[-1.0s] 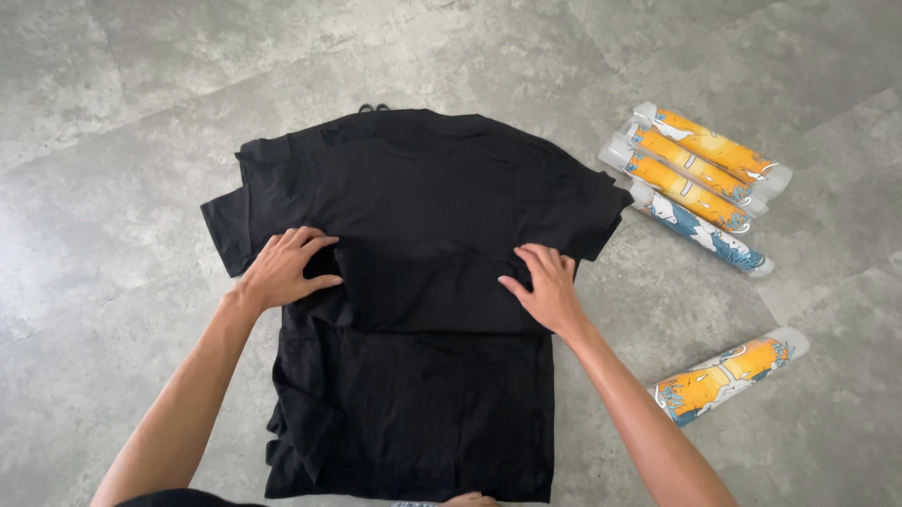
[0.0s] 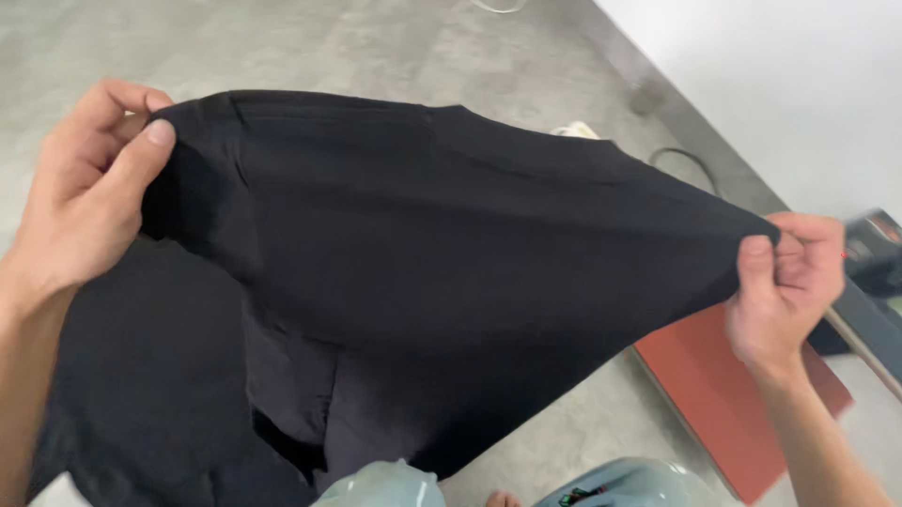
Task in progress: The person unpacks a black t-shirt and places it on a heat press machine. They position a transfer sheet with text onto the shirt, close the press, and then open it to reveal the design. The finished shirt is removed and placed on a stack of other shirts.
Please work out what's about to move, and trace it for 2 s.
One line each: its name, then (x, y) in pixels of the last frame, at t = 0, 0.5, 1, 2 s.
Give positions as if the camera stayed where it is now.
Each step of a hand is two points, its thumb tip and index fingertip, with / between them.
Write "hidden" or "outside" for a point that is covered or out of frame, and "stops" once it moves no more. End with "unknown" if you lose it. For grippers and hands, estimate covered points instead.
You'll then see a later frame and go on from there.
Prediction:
black t-shirt: (451, 275) (883, 364) outside (674, 413)
left hand: (170, 140)/(181, 140) (710, 52)/(693, 76) (837, 255)/(889, 215) (707, 305)/(685, 308)
right hand: (760, 249)/(775, 241) outside outside (831, 497)/(825, 499)

